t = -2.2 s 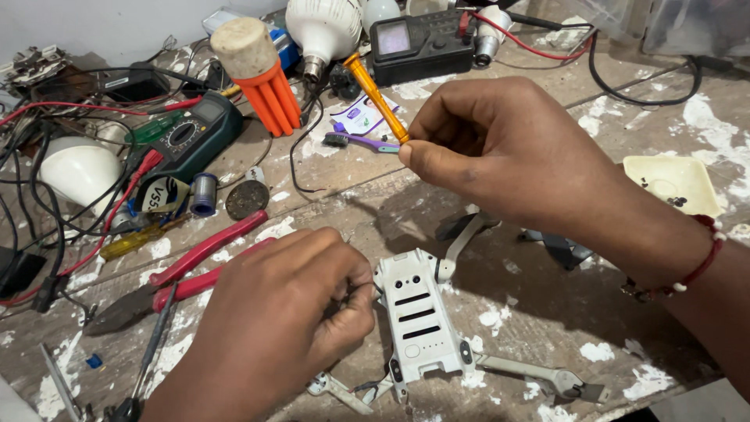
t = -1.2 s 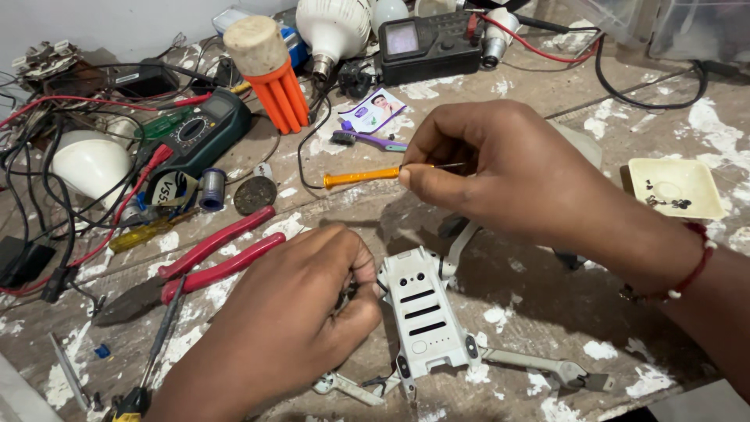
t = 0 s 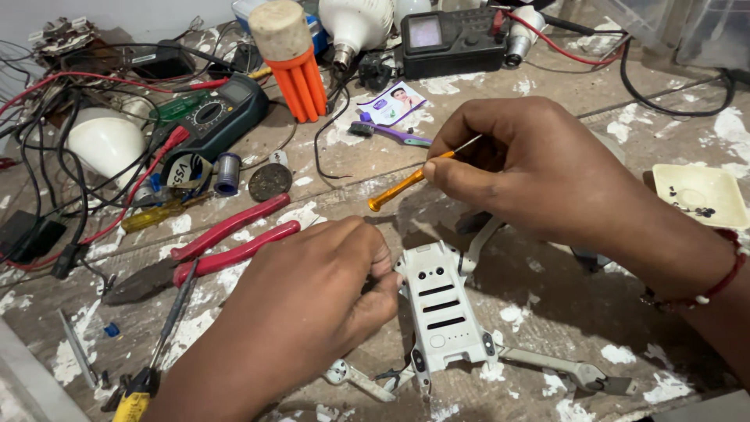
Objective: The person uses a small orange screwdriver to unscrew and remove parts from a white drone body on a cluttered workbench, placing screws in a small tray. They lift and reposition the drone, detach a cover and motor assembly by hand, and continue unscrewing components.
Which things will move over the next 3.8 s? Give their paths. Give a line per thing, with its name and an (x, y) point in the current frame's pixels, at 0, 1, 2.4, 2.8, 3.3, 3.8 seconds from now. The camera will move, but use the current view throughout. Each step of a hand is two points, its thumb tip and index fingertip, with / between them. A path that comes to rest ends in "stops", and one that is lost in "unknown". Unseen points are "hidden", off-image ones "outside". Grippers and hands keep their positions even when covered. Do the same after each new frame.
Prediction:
small orange screwdriver: (410, 181) (411, 181) (417, 174) (461, 124) (464, 229) (469, 209)
left hand: (388, 296)/(364, 281) (402, 279)/(367, 268) (393, 301)/(371, 287) (391, 248)/(360, 242) (391, 262)/(363, 261) (356, 309)/(372, 239)
right hand: (430, 171)/(439, 169) (437, 173)/(438, 166) (442, 159)/(447, 165) (523, 84)/(498, 93) (414, 268)/(406, 277) (405, 237)/(404, 254)

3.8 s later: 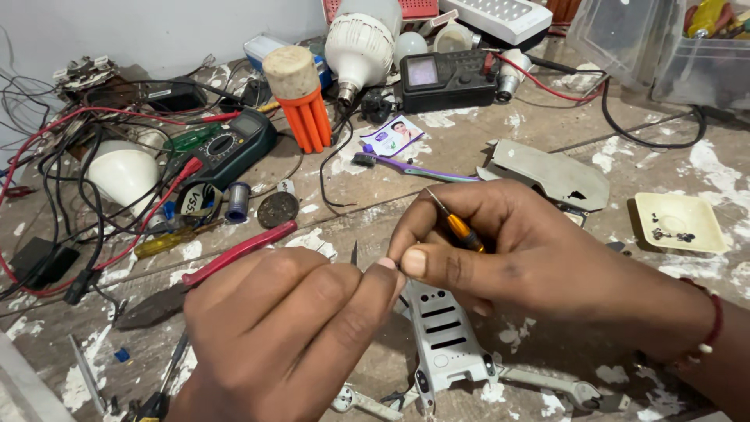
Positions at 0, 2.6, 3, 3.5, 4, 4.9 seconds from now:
small orange screwdriver: (466, 234) (407, 179) (414, 207) (509, 198) (477, 199) (441, 196)
white drone body: (444, 331) (444, 331) (444, 331) (444, 331) (444, 331) (455, 320)
left hand: (362, 330)/(378, 264) (309, 237)/(306, 214) (369, 265)/(370, 241) (385, 294)/(382, 257) (379, 328)/(381, 295) (381, 308)/(381, 286)
right hand: (408, 261)/(406, 277) (419, 198)/(389, 182) (431, 184)/(384, 179) (484, 164)/(479, 159) (469, 218)/(473, 193) (467, 242)/(432, 233)

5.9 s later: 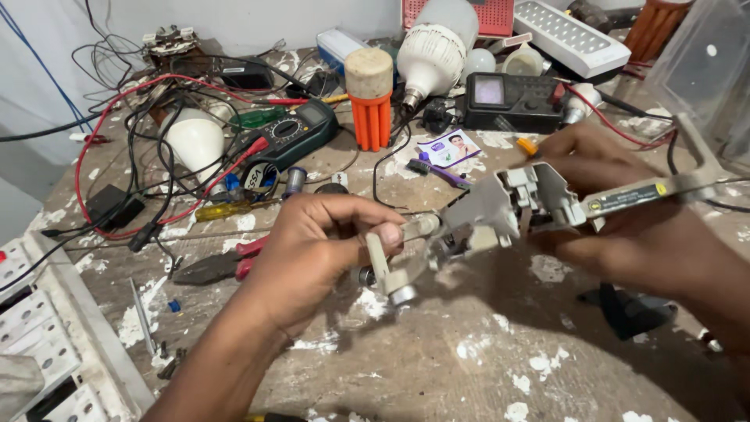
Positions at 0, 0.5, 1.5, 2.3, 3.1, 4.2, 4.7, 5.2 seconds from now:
small orange screwdriver: (531, 149) (553, 216) (552, 252) (552, 249) (557, 248) (557, 246) (548, 250) (544, 252)
white drone body: (506, 211) (500, 201) (511, 215) (513, 218) (517, 209) (515, 218) (514, 207) (516, 200)
left hand: (396, 239)/(403, 226) (405, 248)/(409, 251) (433, 271)/(438, 282) (437, 294)/(439, 304) (450, 298)/(453, 252) (452, 309)/(461, 257) (451, 283)/(447, 240) (445, 274)/(436, 233)
right hand: (522, 242)/(517, 205) (518, 237)/(537, 234) (490, 271)/(514, 253) (486, 282)/(504, 240) (487, 260)/(511, 240) (486, 275)/(545, 260) (486, 249)/(505, 248) (481, 249)/(505, 244)

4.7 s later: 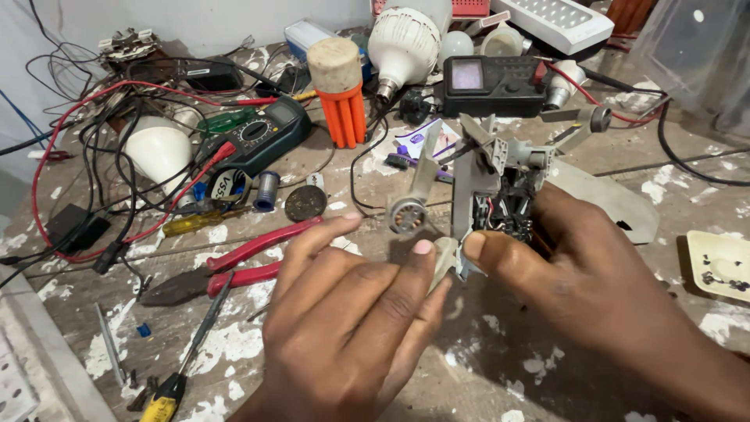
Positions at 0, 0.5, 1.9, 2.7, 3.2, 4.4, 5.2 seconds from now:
small orange screwdriver: (539, 240) (535, 243) hidden (525, 233) (508, 230) (478, 224) (495, 266)
white drone body: (497, 202) (495, 194) (495, 198) (482, 202) (456, 207) (445, 195) (443, 216)
left hand: (436, 287)/(428, 242) (430, 277)/(414, 236) (419, 271)/(395, 279) (373, 285)/(400, 264) (426, 297)/(398, 276) (384, 267)/(361, 254) (401, 293)/(380, 260)
right hand: (475, 245)/(496, 241) (469, 245)/(494, 237) (446, 266)/(500, 166) (472, 269)/(462, 217) (483, 261)/(463, 231) (430, 234)/(446, 191) (444, 232)/(437, 237)

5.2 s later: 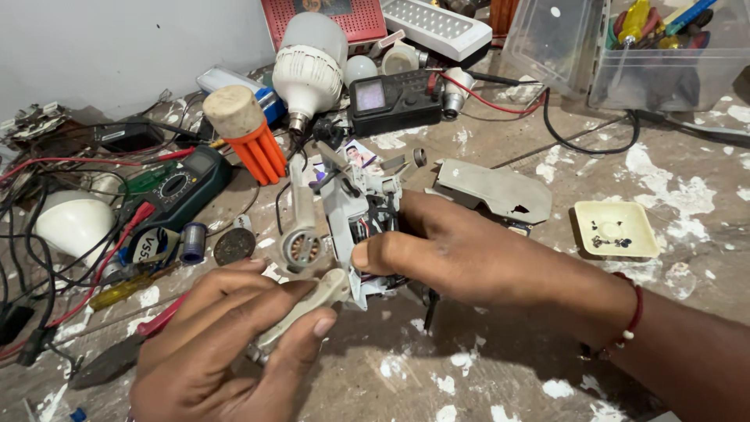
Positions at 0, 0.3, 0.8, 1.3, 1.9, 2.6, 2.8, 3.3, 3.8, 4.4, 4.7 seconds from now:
small orange screwdriver: (426, 268) (435, 281) (430, 278) (439, 210) (397, 235) (476, 210) (477, 238) (447, 255) (481, 217) (392, 202) (384, 204)
white drone body: (364, 232) (363, 243) (353, 246) (352, 250) (329, 261) (313, 248) (312, 243) (353, 252) (330, 242) (343, 236) (340, 235)
left hand: (333, 316)/(304, 289) (334, 324)/(312, 289) (325, 303)/(305, 274) (290, 292)/(293, 269) (244, 294)/(254, 274) (279, 294)/(258, 271) (300, 290)/(276, 270) (301, 295)/(271, 276) (285, 279)/(259, 262) (295, 288)/(268, 263) (295, 292)/(274, 263)
right hand: (367, 248)/(375, 251) (371, 256)/(387, 276) (369, 238)/(383, 274) (421, 169)/(400, 204) (411, 224)/(356, 226) (432, 210)/(394, 193) (444, 243)/(425, 219) (412, 279)/(403, 244) (433, 214)/(406, 179) (345, 305)/(358, 184) (360, 301)/(353, 186)

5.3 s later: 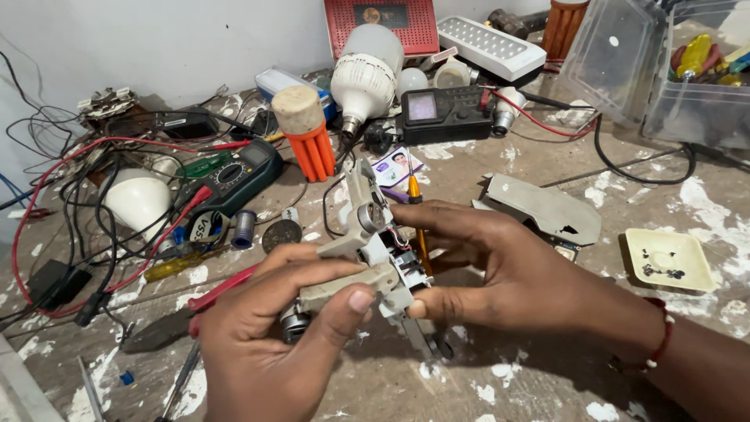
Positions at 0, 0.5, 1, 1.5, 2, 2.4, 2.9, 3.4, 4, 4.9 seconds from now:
small orange screwdriver: (418, 223) (459, 199) (540, 241) (508, 277) (505, 289) (499, 296) (511, 335) (509, 316) (479, 301) (484, 261)
white drone body: (384, 249) (376, 250) (375, 250) (375, 251) (375, 249) (372, 250) (372, 251) (368, 247) (362, 249) (353, 249)
left hand: (365, 296)/(356, 269) (358, 282)/(341, 254) (364, 287)/(343, 257) (364, 288)/(340, 258) (365, 289)/(340, 256) (363, 292)/(336, 255) (362, 294)/(340, 258) (359, 287)/(338, 253) (354, 278)/(332, 247) (356, 281)/(328, 256)
right hand: (419, 310)/(391, 211) (439, 278)/(422, 180) (499, 245)/(449, 233) (478, 282)/(467, 263) (462, 289)/(458, 268) (431, 306)/(445, 279) (473, 323)/(443, 312) (466, 310)/(449, 307) (423, 311)/(443, 293) (455, 290)/(458, 254)

